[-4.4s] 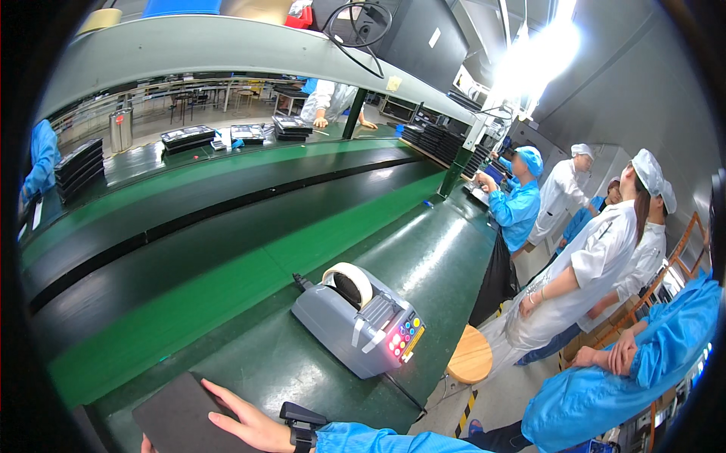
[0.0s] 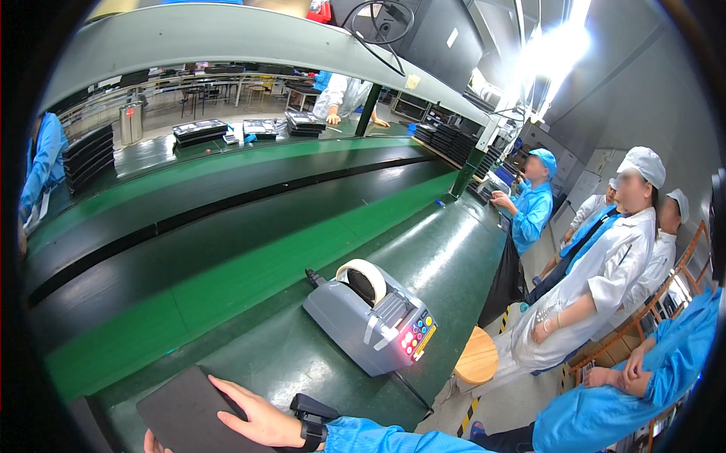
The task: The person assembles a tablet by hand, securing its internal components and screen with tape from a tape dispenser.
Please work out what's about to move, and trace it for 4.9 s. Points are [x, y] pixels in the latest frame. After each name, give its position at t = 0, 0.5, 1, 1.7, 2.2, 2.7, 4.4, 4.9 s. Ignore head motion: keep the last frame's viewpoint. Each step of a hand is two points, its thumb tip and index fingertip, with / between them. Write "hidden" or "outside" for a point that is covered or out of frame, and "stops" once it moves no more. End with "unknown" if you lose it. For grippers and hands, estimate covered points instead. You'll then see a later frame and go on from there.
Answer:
dark gray foam pad: hidden hidden hidden [190, 384] [193, 382] [197, 385] [201, 386] [206, 377]

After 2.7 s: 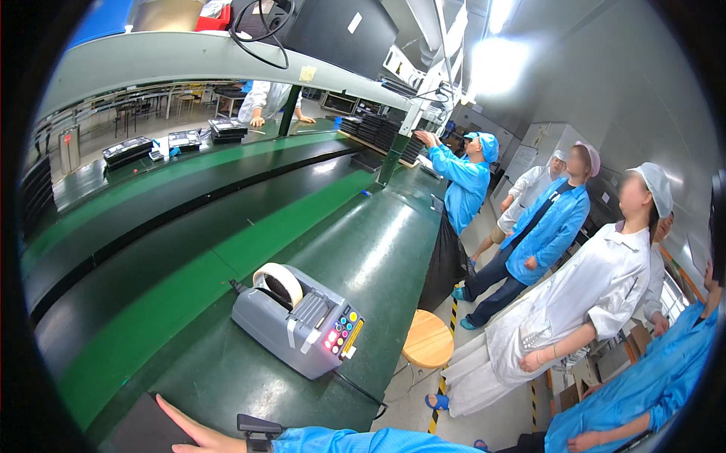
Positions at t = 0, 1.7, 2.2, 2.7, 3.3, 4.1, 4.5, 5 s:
dark gray foam pad: [150, 436] [152, 437] [153, 428] [156, 439] [165, 445] stops

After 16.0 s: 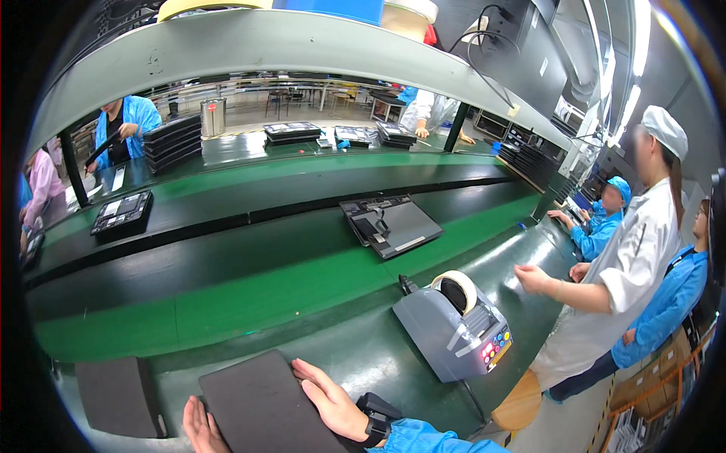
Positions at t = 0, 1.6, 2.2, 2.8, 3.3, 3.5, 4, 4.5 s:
dark gray foam pad: [268, 410] [272, 424] [198, 441] [93, 388] [96, 388] [99, 392] [99, 392] hidden
tablet screen assembly with exposed components: [391, 224] [391, 224] [391, 224] [391, 224] [391, 224] [391, 224] [391, 224] [285, 246]
left hand: [198, 426]/[192, 401] [227, 426]/[204, 402] [143, 445]/[141, 435] unknown
right hand: [302, 384]/[297, 362] [293, 402]/[290, 363] [313, 385]/[302, 353] [312, 381]/[301, 360] [309, 381]/[300, 362] [306, 384]/[297, 365] [309, 375]/[301, 367] [303, 371]/[296, 366]

